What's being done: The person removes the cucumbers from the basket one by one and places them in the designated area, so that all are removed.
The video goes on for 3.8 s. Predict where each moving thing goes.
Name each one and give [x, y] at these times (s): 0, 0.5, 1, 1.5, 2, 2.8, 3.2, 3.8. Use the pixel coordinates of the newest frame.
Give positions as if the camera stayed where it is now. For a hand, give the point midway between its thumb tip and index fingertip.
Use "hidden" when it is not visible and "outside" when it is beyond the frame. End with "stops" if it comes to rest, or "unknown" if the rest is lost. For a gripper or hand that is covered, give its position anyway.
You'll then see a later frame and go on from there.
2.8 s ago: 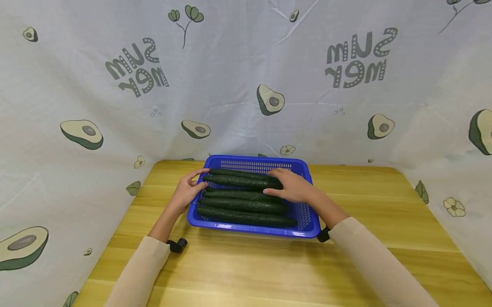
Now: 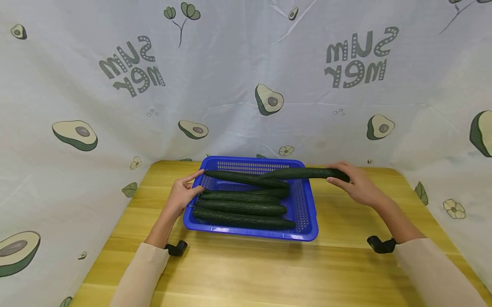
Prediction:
long dark green cucumber: [309, 173] [347, 173] [357, 184] [357, 189] [357, 191] stops
right hand: [338, 174] [375, 177] [384, 187] [376, 191] [370, 192] [346, 177] [322, 171] [288, 175]

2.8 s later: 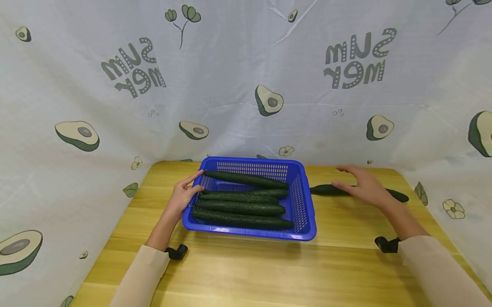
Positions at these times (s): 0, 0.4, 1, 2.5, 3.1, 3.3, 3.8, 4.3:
thick dark green cucumber: [247, 179] [247, 179] [247, 179] [246, 181] [247, 187] [247, 187] [248, 182] [257, 175]
right hand: [346, 177] [321, 171] [288, 175] [266, 184] [265, 188] [266, 188] [270, 182] [282, 176]

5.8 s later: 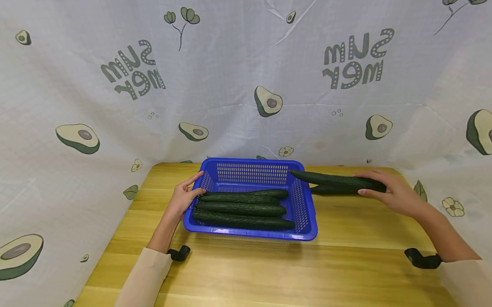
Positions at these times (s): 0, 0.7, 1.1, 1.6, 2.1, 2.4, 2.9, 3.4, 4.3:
thick dark green cucumber: [341, 181] [361, 196] [360, 197] [360, 196] [361, 197] [360, 200] [365, 209] stops
right hand: [368, 186] [387, 202] [380, 202] [376, 201] [372, 199] [367, 198] [354, 184] [317, 175] [264, 192]

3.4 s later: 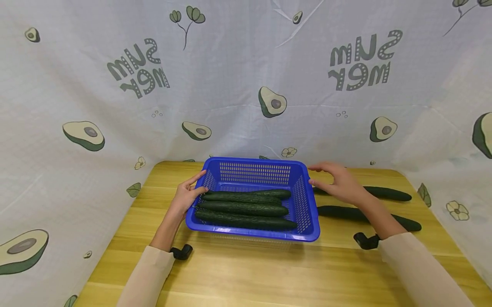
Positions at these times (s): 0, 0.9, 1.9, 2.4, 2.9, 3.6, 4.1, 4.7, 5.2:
straight dark green cucumber: [244, 208] [244, 208] [246, 202] [246, 201] [246, 201] [250, 196] [265, 184] [300, 184] [331, 189]
right hand: [320, 177] [267, 192] [261, 205] [262, 205] [262, 204] [264, 198] [282, 187] [318, 186] [348, 191]

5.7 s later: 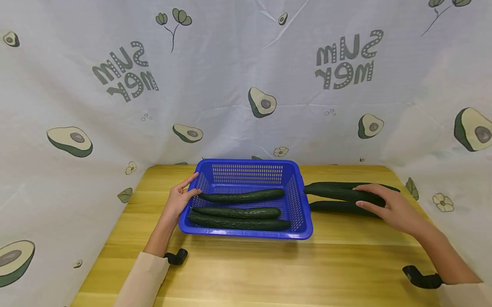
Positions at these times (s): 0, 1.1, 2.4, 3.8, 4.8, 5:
straight dark green cucumber: [349, 194] [354, 216] [352, 210] stops
right hand: [368, 198] [365, 217] [362, 208] [284, 181] [262, 192] [263, 196]

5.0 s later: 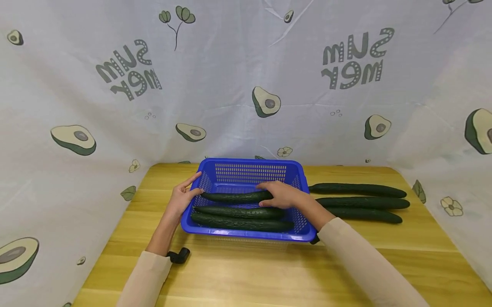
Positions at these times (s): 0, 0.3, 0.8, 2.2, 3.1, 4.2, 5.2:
slender curved dark green cucumber: [244, 198] [245, 199] [245, 197] [246, 180] [300, 179] [363, 200] [360, 220]
right hand: [266, 197] [267, 202] [266, 199] [272, 180] [327, 180] [396, 202] [377, 223]

